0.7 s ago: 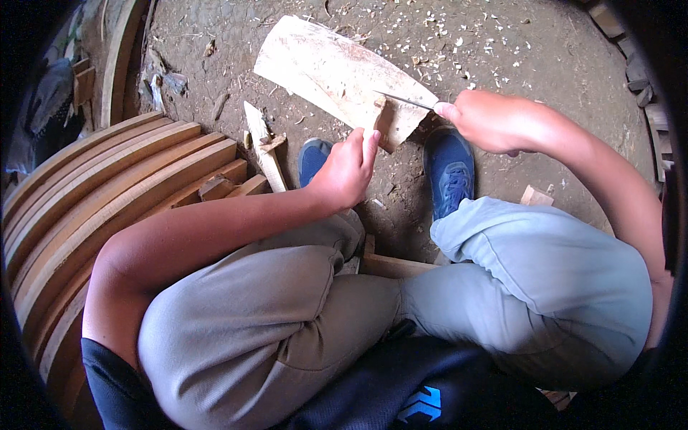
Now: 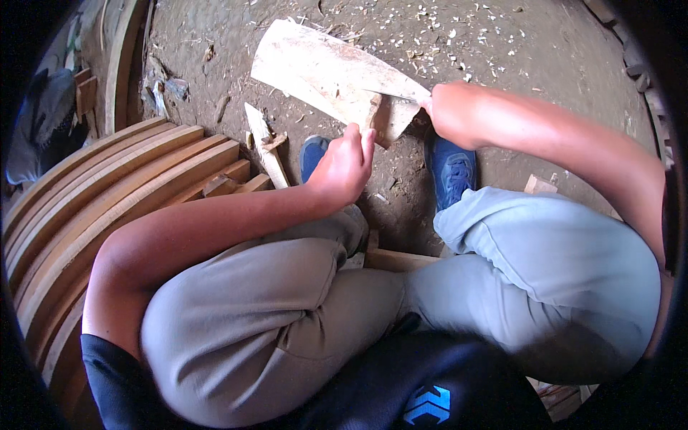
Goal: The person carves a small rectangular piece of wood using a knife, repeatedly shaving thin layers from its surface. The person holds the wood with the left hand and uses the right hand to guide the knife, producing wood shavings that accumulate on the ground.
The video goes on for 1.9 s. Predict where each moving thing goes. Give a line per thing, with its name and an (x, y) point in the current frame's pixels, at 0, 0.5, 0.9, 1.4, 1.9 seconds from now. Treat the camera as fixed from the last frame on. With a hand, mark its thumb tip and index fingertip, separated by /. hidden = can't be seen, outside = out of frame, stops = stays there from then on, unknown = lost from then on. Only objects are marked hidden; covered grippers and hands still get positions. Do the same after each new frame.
carving knife with metal blade: (402, 99) (387, 72) (400, 85) (400, 85) (393, 82)
left hand: (372, 131)/(358, 145) (370, 129)/(363, 152) (367, 118)/(365, 151) (371, 112)/(370, 152) (370, 107)/(377, 140)
right hand: (422, 108)/(446, 118) (416, 74)/(447, 93) (428, 84)/(463, 96) (432, 91)/(457, 100) (439, 95)/(447, 97)

